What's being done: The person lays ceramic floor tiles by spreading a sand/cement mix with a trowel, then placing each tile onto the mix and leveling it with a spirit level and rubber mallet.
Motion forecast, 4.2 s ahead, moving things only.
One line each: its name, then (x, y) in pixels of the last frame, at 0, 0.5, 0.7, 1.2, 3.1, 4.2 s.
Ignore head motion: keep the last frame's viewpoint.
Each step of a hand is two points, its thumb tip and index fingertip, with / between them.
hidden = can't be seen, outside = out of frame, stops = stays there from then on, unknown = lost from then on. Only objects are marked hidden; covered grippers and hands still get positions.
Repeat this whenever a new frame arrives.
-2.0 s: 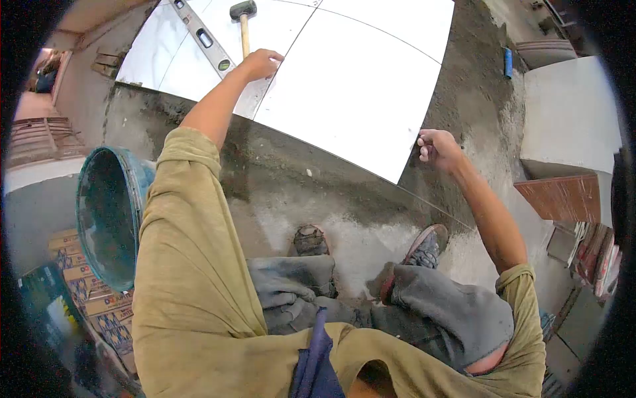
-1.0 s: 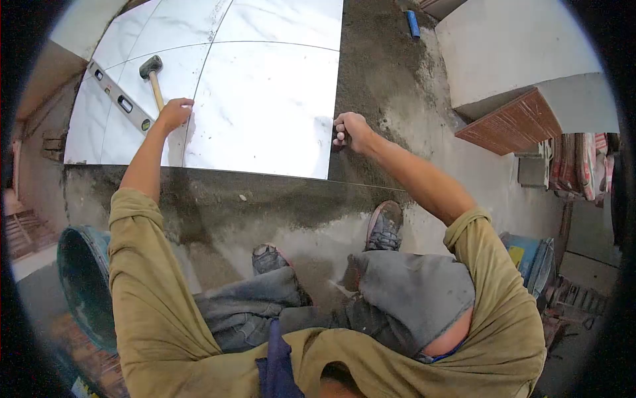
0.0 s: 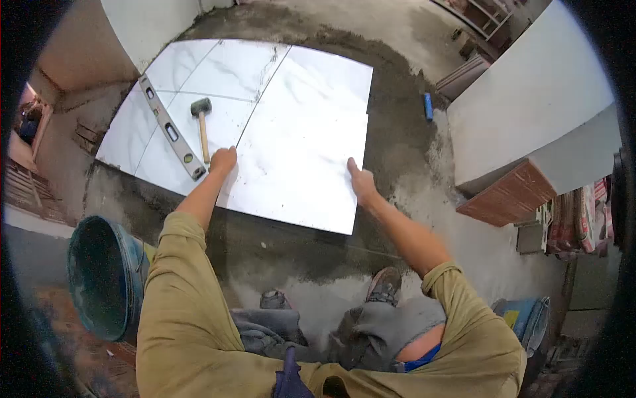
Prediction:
white marble-pattern tile: (300, 163) (416, 149) (465, 144) (478, 133) (477, 141) (477, 141)
left hand: (233, 146)/(227, 153) (307, 147)/(309, 156) (316, 147)/(318, 147) (234, 143)/(235, 142) (116, 282)/(119, 280) (354, 230)/(349, 225)
right hand: (349, 159)/(343, 170) (460, 108)/(461, 127) (493, 101)/(498, 119) (491, 102)/(501, 110) (454, 101)/(455, 104) (422, 122)/(424, 125)

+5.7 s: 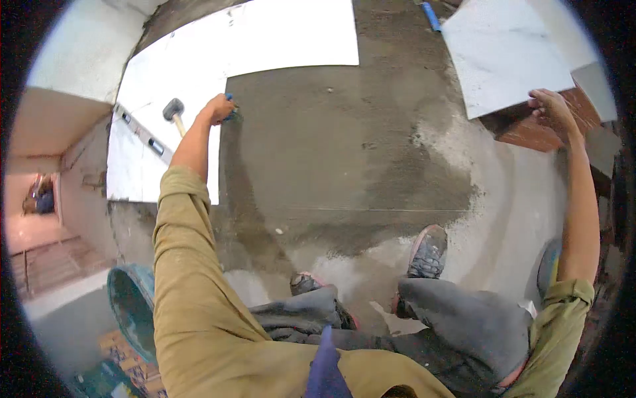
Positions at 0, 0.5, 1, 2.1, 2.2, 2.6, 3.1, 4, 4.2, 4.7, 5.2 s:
blue sponge: (230, 107) (135, 196) hidden (336, 203) (358, 187) (360, 83) (322, 57) (126, 261) (152, 306) (137, 301) (115, 292)
left hand: (234, 108)/(229, 112) (139, 187)/(135, 175) (158, 276)/(148, 275) (347, 212)/(346, 191) (364, 197)/(363, 179) (368, 87)/(358, 74) (325, 62)/(319, 58) (126, 247)/(127, 249) (144, 290)/(147, 289) (167, 298)/(166, 297) (104, 287)/(113, 267)
right hand: (533, 90)/(530, 94) (477, 64)/(480, 69) (389, 211)/(389, 206) (405, 247)/(404, 245) (406, 247)/(406, 245) (409, 243)/(408, 242) (409, 241)/(409, 240) (404, 245)/(408, 244) (402, 243)/(405, 241) stops

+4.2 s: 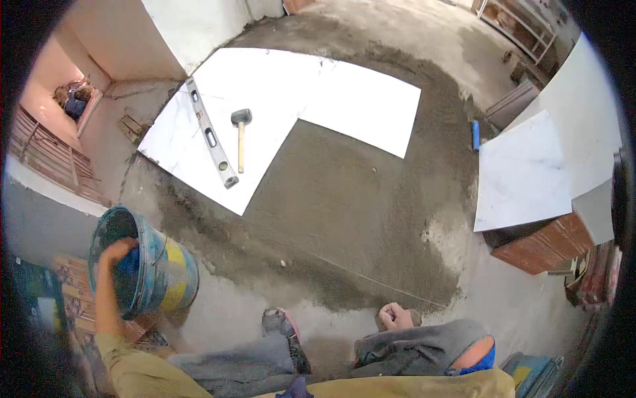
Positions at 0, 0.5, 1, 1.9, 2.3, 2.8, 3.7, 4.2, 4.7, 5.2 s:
blue sponge: (129, 261) (123, 245) (116, 222) (361, 216) (333, 195) (278, 155) (142, 267) (154, 216) (325, 215) (338, 185)
left hand: (132, 242)/(133, 243) (145, 264)/(144, 263) (111, 210)/(126, 202) (360, 224)/(365, 218) (358, 225)/(347, 224) (291, 138)/(294, 138) (145, 259)/(145, 259) (146, 215)/(170, 193) (337, 222)/(325, 213) (347, 188)/(347, 184)

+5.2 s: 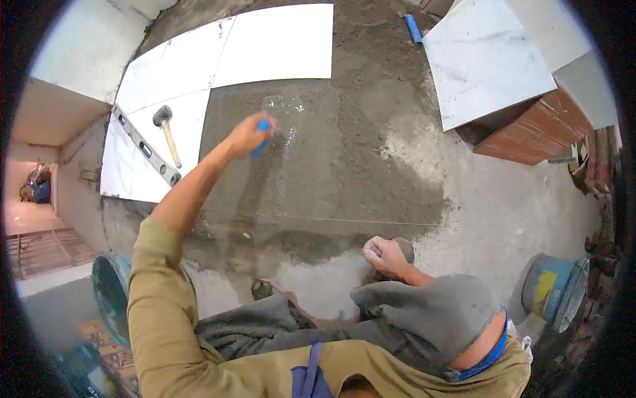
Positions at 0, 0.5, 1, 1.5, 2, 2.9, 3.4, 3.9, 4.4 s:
blue sponge: (261, 137) (258, 161) (200, 123) hidden hidden (220, 195) (230, 120) (224, 179) hidden
left hand: (272, 136)/(271, 131) (263, 163)/(248, 169) (211, 121)/(204, 107) (175, 257)/(177, 263) (168, 325)/(164, 315) (231, 197)/(230, 189) (239, 116)/(237, 114) (228, 180)/(220, 184) (220, 94)/(217, 91)
right hand: (367, 252)/(368, 249) (365, 252)/(367, 249) (363, 256)/(365, 253) (354, 275)/(354, 267) (341, 302)/(340, 294) (360, 273)/(357, 266) (393, 295)/(395, 290) (388, 267)/(387, 260) (413, 265)/(418, 259)

